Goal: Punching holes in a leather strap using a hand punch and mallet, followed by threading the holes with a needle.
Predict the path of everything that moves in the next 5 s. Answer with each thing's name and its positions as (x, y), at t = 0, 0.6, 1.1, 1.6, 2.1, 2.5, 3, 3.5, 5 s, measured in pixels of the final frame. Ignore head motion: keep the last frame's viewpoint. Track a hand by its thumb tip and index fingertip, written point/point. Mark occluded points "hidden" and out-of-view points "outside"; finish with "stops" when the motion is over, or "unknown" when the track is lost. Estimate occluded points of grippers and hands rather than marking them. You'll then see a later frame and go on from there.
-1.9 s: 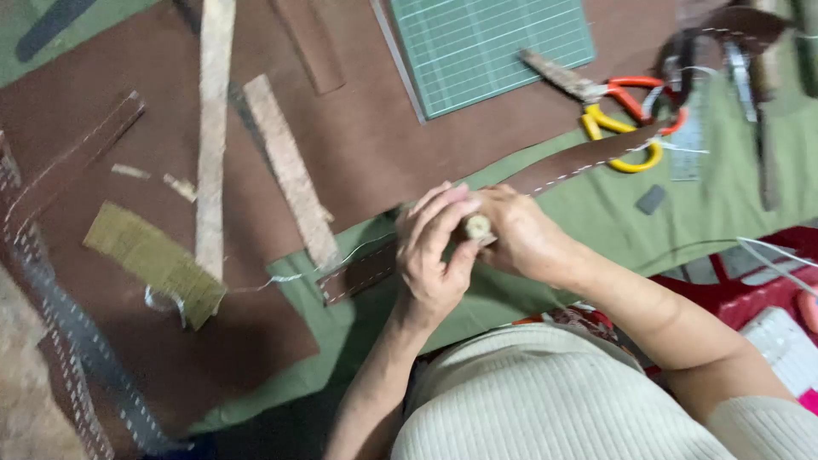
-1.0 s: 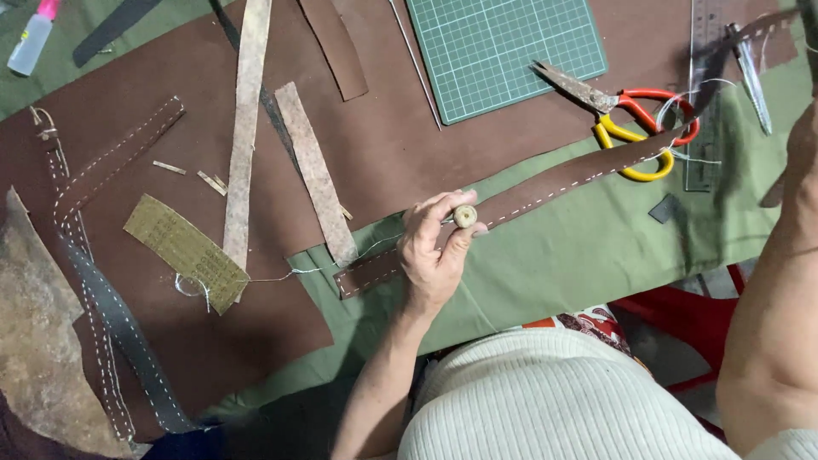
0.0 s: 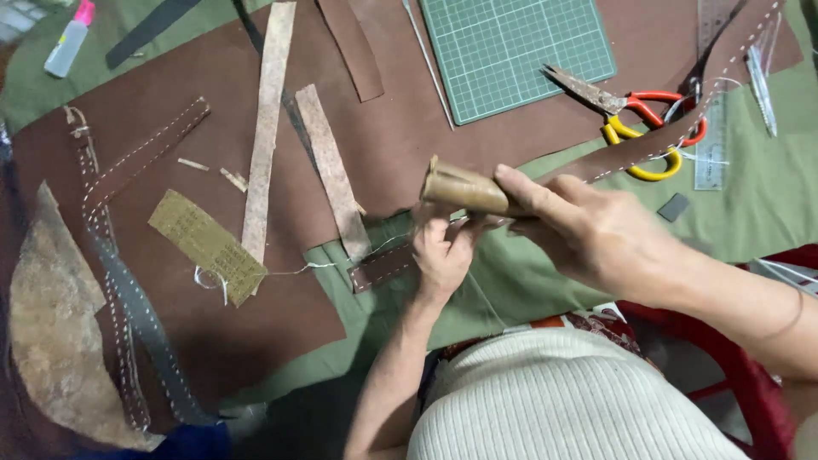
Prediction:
awl with pale wooden handle: (482, 208) (478, 208) (484, 200) (460, 190) (417, 182) (439, 193) (440, 191) (444, 193) (451, 197)
metal file with thick wooden handle (mallet): (498, 199) (522, 272) (506, 266) stops
left hand: (489, 222)/(464, 199) (489, 220)/(484, 186) (503, 209)/(476, 189) (474, 200)/(465, 168) (425, 187)/(394, 152) (444, 198)/(417, 161) (444, 197)/(419, 162) (449, 200)/(427, 165) (463, 206)/(445, 174)
right hand: (516, 248)/(518, 172) (531, 296)/(519, 269) (514, 294)/(514, 274) stops

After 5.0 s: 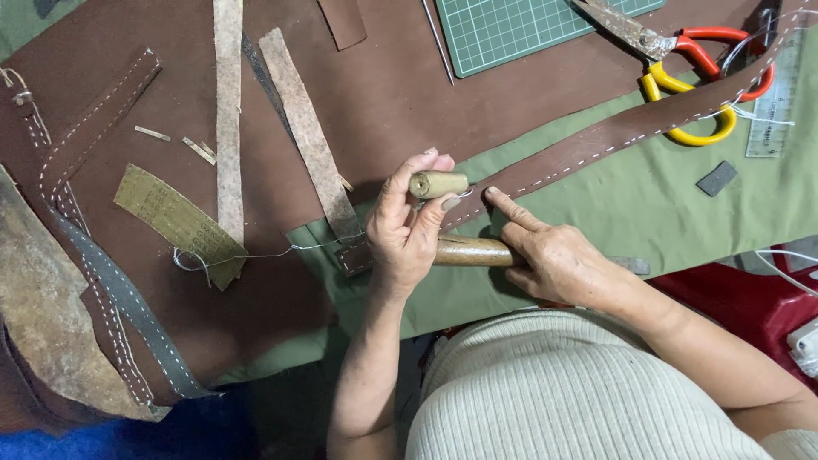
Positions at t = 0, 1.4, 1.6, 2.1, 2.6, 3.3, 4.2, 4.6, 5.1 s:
awl with pale wooden handle: (440, 184) (469, 188) (478, 191) (477, 186) (471, 178) (467, 120) (412, 105) (431, 150) (436, 152)
metal file with thick wooden handle (mallet): (509, 254) (585, 271) (684, 176) (609, 236) (525, 252) stops
left hand: (456, 194)/(432, 156) (476, 198)/(468, 164) (491, 206)/(482, 187) (472, 215)/(477, 159) (502, 187)/(469, 157) (457, 165)/(434, 160) (406, 104)/(391, 78) (430, 154)/(414, 124) (439, 157)/(423, 126)
right hand: (517, 277)/(516, 254) (573, 322)/(554, 231) (671, 291)/(690, 106) (583, 277)/(580, 195) (528, 275)/(518, 242) (525, 273)/(520, 245) (525, 270)/(533, 248) (523, 272)/(525, 245) (525, 273)/(524, 245)

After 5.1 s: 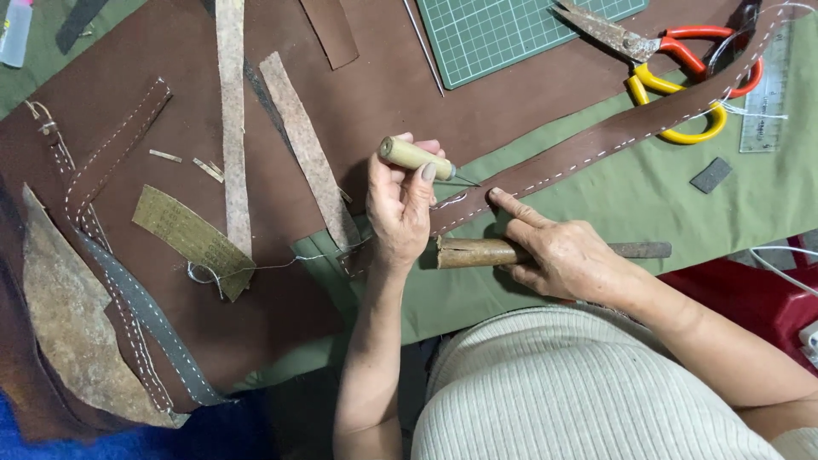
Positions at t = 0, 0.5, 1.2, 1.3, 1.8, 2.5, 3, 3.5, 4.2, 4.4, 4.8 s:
awl with pale wooden handle: (423, 161) (456, 164) (473, 182) (476, 186) (478, 169) (447, 166) (362, 161) (424, 170) (432, 173) stops
metal file with thick wooden handle (mallet): (521, 253) (526, 255) (522, 185) (587, 163) (557, 274) (520, 259) stops
left hand: (426, 166)/(410, 137) (469, 181)/(452, 141) (488, 206)/(472, 173) (481, 212)/(468, 182) (480, 188)/(475, 151) (483, 173)/(441, 145) (377, 154)/(351, 146) (438, 173)/(416, 141) (448, 175)/(428, 145) (451, 175)/(432, 144) (454, 176)/(435, 144)
right hand: (520, 274)/(518, 247) (521, 280)/(519, 259) (539, 217)/(500, 143) (572, 232)/(586, 131) (561, 294)/(543, 267) (525, 280)/(515, 257) stops

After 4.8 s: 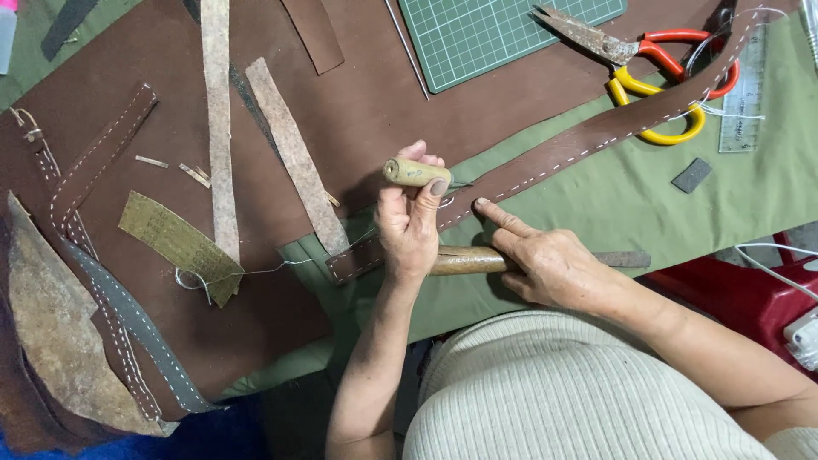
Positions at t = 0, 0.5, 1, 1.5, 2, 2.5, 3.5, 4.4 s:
awl with pale wooden handle: (423, 175) (427, 175) (459, 183) (462, 193) (456, 174) (456, 180) (452, 181) (374, 164)
metal file with thick wooden handle (mallet): (507, 261) (507, 261) (527, 277) (575, 173) (549, 264) (512, 252) (569, 189) (509, 251)
left hand: (439, 179)/(420, 148) (443, 178)/(425, 148) (484, 194)/(469, 162) (474, 198)/(470, 175) (469, 194)/(470, 161) (488, 197)/(456, 173) (468, 197)/(458, 176) (391, 163)/(371, 144)
right hand: (511, 280)/(505, 256) (510, 281)/(503, 257) (519, 292)/(515, 272) (620, 246)/(614, 190) (524, 293)/(520, 257) (511, 277)/(499, 246) (542, 238)/(545, 151) (508, 268)/(501, 243)

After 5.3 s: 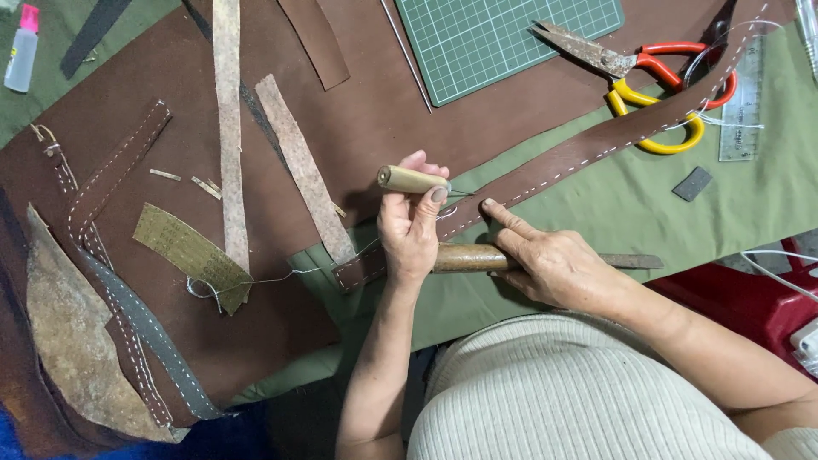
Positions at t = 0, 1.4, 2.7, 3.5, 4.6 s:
awl with pale wooden handle: (419, 183) (471, 202) (406, 173) (425, 174) hidden
metal file with thick wooden handle (mallet): (513, 259) (522, 169) (517, 257) (518, 256) (577, 225)
left hand: (440, 186)/(421, 156) (481, 211)/(475, 187) (422, 177)/(403, 148) (439, 179)/(422, 149) (469, 196)/(485, 170)
right hand: (514, 280)/(506, 253) (526, 214)/(511, 137) (515, 278)/(513, 254) (514, 277)/(515, 254) (582, 296)/(581, 178)

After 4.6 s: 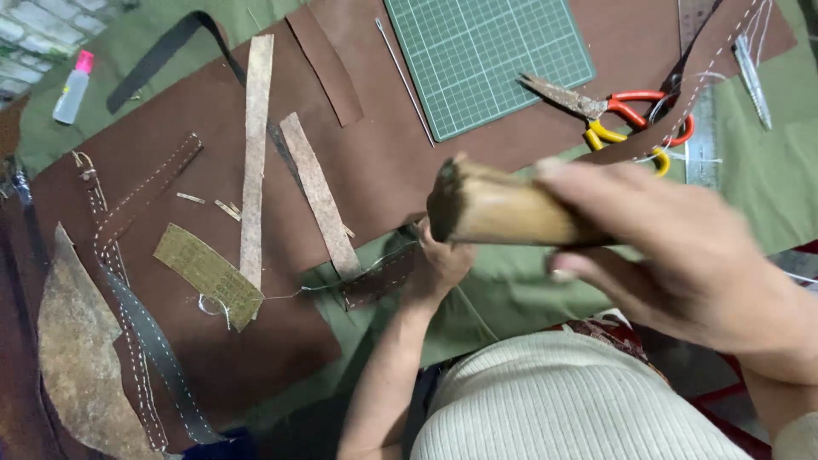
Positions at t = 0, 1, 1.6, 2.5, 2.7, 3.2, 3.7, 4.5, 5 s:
awl with pale wooden handle: hidden (473, 202) (465, 198) (460, 208) (423, 198) (428, 202) (432, 202) (439, 201) (472, 204)
metal file with thick wooden handle (mallet): (556, 215) (603, 179) (520, 278) (512, 276) (512, 276) (513, 275) (513, 275) (513, 274) (553, 296)
left hand: (468, 212)/(482, 188) (478, 213)/(480, 191) (491, 214)/(483, 181) (486, 214)/(478, 191) (451, 191)/(434, 191) (454, 196)/(443, 186) (457, 196)/(447, 186) (467, 197)/(457, 187) (502, 212)/(495, 192)
right hand: (564, 276)/(557, 176) (578, 243)/(591, 159) (518, 298)/(497, 268) (512, 297)/(501, 272) (508, 295)/(499, 270) (509, 295)/(501, 270) (506, 294)/(500, 270) (506, 293)/(502, 269) (531, 324)/(507, 275)

